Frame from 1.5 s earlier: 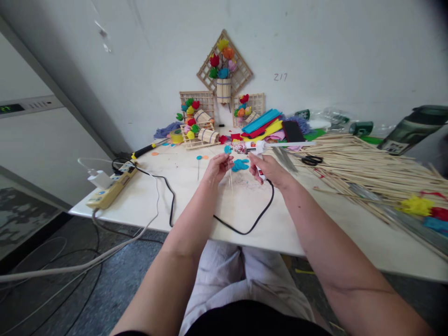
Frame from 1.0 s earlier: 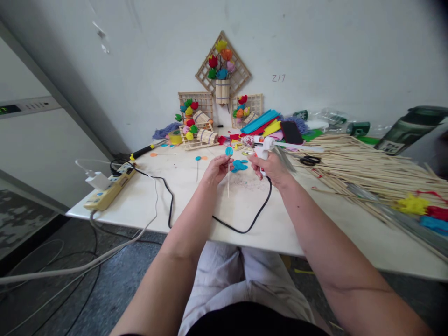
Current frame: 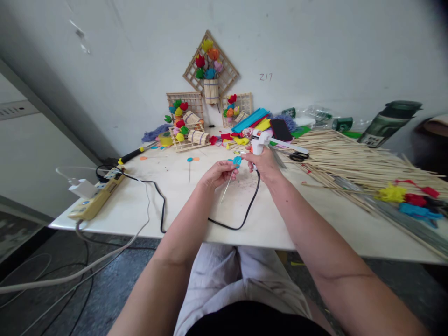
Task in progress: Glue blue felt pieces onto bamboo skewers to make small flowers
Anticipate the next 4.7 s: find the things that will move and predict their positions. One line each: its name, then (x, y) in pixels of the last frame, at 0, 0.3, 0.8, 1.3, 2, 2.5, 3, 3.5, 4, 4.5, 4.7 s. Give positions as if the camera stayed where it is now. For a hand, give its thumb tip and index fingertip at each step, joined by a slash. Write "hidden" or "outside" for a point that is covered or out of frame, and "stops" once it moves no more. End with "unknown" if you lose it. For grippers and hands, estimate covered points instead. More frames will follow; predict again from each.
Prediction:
white hot glue gun: (258, 143) (256, 143) (256, 143) (261, 139) (244, 152) (244, 152) (248, 148) (255, 147) (245, 147) (242, 150) (241, 150)
bamboo skewer with blue felt circle: (233, 171) (233, 172) (233, 172) (234, 167) (225, 156) (225, 156) (231, 153) (225, 156) (224, 160) stops
left hand: (235, 167)/(234, 167) (236, 169)/(235, 168) (237, 168)/(235, 168) (236, 162)/(236, 162) (223, 151)/(223, 151) (224, 151)/(223, 152) (233, 155)/(232, 158) (229, 156)/(228, 158) (227, 159)/(226, 161) stops
right hand: (241, 155)/(247, 149) (241, 157)/(245, 151) (241, 157)/(246, 150) (244, 150)/(249, 148) (227, 165)/(234, 159) (228, 166)/(234, 159) (232, 163)/(238, 155) (240, 150)/(242, 152) (237, 151)/(236, 163) (235, 153)/(238, 167) (235, 154)/(239, 169)

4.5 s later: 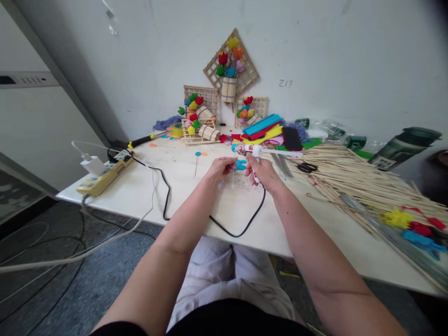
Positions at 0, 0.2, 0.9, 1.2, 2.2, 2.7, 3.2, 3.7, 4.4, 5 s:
white hot glue gun: (254, 151) (254, 151) (264, 148) (272, 149) (275, 150) stops
bamboo skewer with blue felt circle: (234, 160) (234, 160) (236, 160) (239, 160) (248, 164) (248, 165) (249, 165) (248, 164) (248, 165) (244, 162)
left hand: (238, 159)/(235, 162) (238, 159)/(236, 162) (240, 161)/(239, 162) (243, 161)/(242, 164) (251, 166)/(251, 168) (252, 166)/(250, 166) (251, 167)/(252, 159) (248, 166)/(249, 157) (250, 166)/(251, 159) (246, 163)/(246, 155)
right hand: (247, 153)/(247, 168) (247, 154)/(248, 170) (257, 147)/(253, 162) (255, 151)/(257, 156) (254, 154)/(261, 153) (255, 154)/(262, 152) (255, 155)/(262, 152) (256, 154)/(263, 152) (254, 155)/(261, 153) (258, 150)/(262, 152)

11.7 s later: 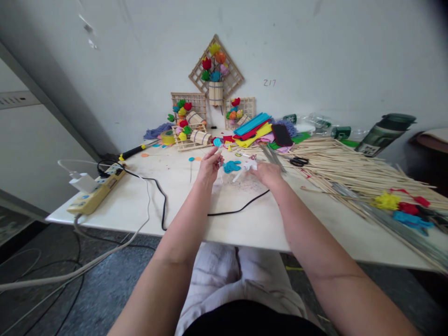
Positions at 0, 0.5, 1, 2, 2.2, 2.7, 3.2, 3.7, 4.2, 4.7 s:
bamboo skewer with blue felt circle: (220, 154) (221, 154) (222, 155) (223, 156) (224, 156) (227, 157) (230, 159) (235, 162) (238, 166) (239, 167)
blue felt circle: hidden hidden hidden hidden (239, 161) (249, 152) (249, 151) (248, 153) (245, 155) (245, 156)
left hand: (220, 153)/(217, 146) (222, 153)/(219, 146) (224, 154)/(221, 147) (225, 155)/(223, 148) (226, 156)/(224, 148) (229, 158)/(228, 150) (233, 159)/(232, 153) (237, 163)/(236, 156) (241, 167)/(241, 160) (242, 168)/(242, 161)
right hand: (250, 170)/(257, 167) (250, 167)/(256, 163) (234, 172)/(234, 176) (238, 165)/(236, 166) (241, 162)/(238, 157) (248, 153)/(245, 150) (247, 152)/(252, 147) (247, 152)/(249, 154) (246, 156)/(246, 150) (247, 154)/(248, 154)

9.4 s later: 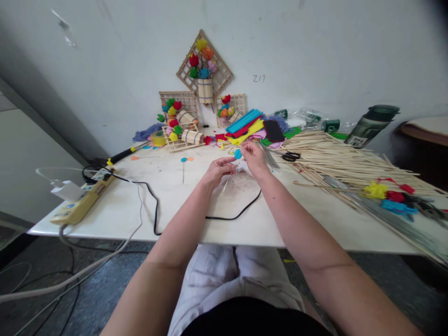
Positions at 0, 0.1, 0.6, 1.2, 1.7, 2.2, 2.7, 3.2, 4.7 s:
bamboo skewer with blue felt circle: (232, 166) (233, 166) (233, 166) (233, 166) (233, 166) (233, 166) (232, 166) (228, 160) (218, 153)
blue felt circle: (238, 154) (238, 154) (238, 153) (237, 153) (238, 153) (239, 152) (237, 153) (229, 148) (216, 141)
left hand: (236, 167)/(236, 159) (236, 167)/(236, 159) (236, 166)/(236, 159) (236, 166)/(236, 158) (235, 166)/(236, 158) (235, 167)/(235, 159) (235, 166)/(235, 158) (229, 161)/(228, 154) (220, 154)/(216, 147)
right hand: (241, 149)/(242, 151) (241, 149)/(242, 152) (243, 145)/(244, 146) (235, 151)/(238, 155) (235, 151)/(238, 154) (233, 153)/(238, 156) (238, 150)/(240, 151) (235, 150)/(234, 153) (231, 157)/(233, 165)

